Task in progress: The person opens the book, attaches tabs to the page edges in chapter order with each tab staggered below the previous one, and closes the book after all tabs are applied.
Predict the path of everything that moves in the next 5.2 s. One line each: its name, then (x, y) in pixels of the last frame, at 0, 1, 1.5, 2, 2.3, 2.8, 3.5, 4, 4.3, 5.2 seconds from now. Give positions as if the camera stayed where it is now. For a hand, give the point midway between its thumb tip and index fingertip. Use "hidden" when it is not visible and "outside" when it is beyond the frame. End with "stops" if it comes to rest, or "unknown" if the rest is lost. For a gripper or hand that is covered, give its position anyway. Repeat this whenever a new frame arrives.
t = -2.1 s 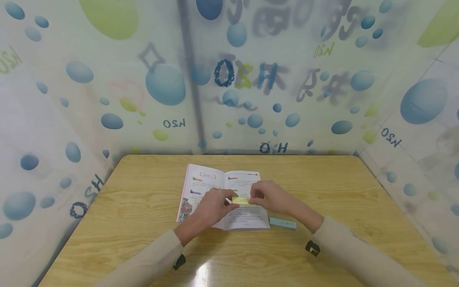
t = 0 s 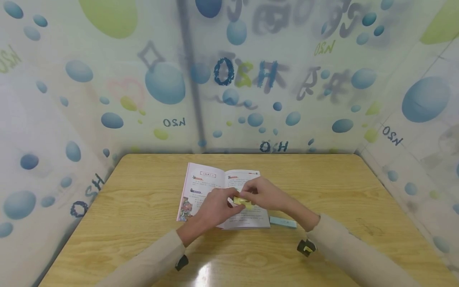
yellow sticky tab pad: (242, 203) (239, 204) (241, 204) (238, 205) (238, 205) (238, 205) (237, 207) (245, 223) (247, 237) (248, 245)
single yellow sticky tab: (242, 201) (239, 201) (240, 200) (238, 200) (238, 199) (238, 198) (252, 184) (270, 185) (272, 187) (271, 195)
left hand: (239, 203) (234, 203) (236, 202) (233, 202) (232, 202) (233, 201) (231, 205) (239, 225) (242, 240) (238, 223)
right hand: (237, 198) (235, 198) (234, 199) (233, 197) (231, 196) (235, 195) (256, 184) (273, 185) (275, 187) (273, 195)

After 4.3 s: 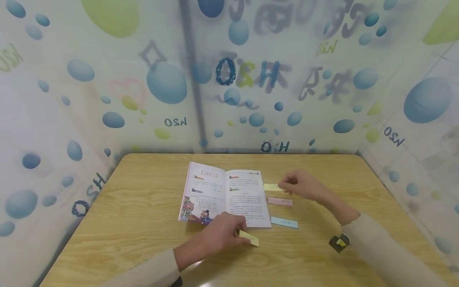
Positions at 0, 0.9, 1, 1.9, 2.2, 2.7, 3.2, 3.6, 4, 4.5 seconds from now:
single yellow sticky tab: (273, 187) (272, 195) (272, 196) (256, 206) (256, 200) (260, 187) (267, 187) (269, 186) stops
left hand: (243, 240) (239, 223) (240, 219) (244, 204) (244, 198) (247, 185) (253, 185) stops
right hand: (276, 187) (275, 195) (274, 196) (258, 205) (260, 200) (263, 185) (269, 185) stops

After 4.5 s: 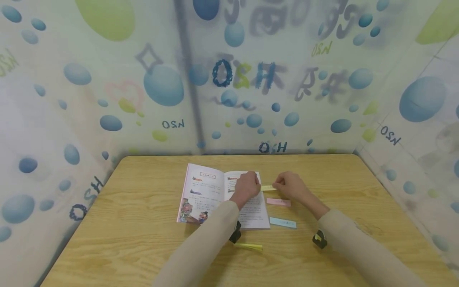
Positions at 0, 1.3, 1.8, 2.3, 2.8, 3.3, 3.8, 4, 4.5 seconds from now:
left hand: (254, 186) (254, 186) (253, 187) (252, 187) (243, 189) (231, 201) (224, 220) (223, 220) (219, 219)
right hand: (270, 186) (270, 187) (270, 187) (270, 186) (272, 185) (261, 203) (252, 221) stops

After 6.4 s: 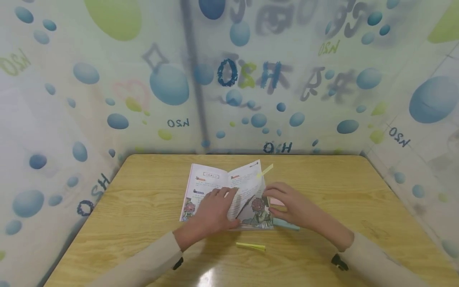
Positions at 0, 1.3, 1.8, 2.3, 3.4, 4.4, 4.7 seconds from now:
single yellow sticky tab: (266, 171) (193, 171) (180, 187) stops
left hand: (234, 205) (217, 206) (212, 218) (214, 215) (246, 213) (212, 189) (212, 201)
right hand: (262, 205) (252, 222) (254, 220) (261, 218) (261, 209) (264, 208) (257, 221)

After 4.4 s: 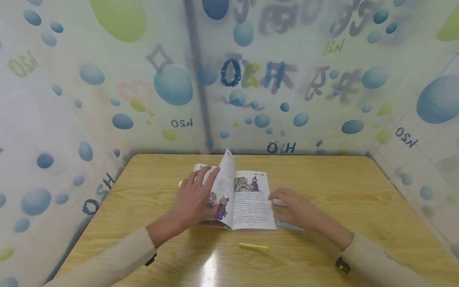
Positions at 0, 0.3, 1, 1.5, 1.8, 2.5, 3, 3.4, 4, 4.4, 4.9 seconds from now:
left hand: (215, 189) (215, 201) (214, 212) (214, 212) (214, 213) (245, 210) (242, 200) (230, 188) (207, 185) (207, 194) (216, 201)
right hand: (267, 209) (260, 222) (263, 220) (265, 215) unknown

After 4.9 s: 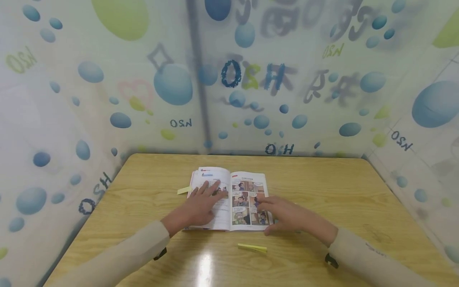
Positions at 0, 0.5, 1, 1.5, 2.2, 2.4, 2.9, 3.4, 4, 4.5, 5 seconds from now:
left hand: (215, 202) (222, 204) (222, 205) (226, 202) (242, 203) (234, 196) (208, 188) (207, 197) (226, 206) (226, 192) (227, 188)
right hand: (258, 223) (258, 224) (259, 221) (262, 213) (262, 203) (267, 203) (260, 214) (249, 216) (236, 219) stops

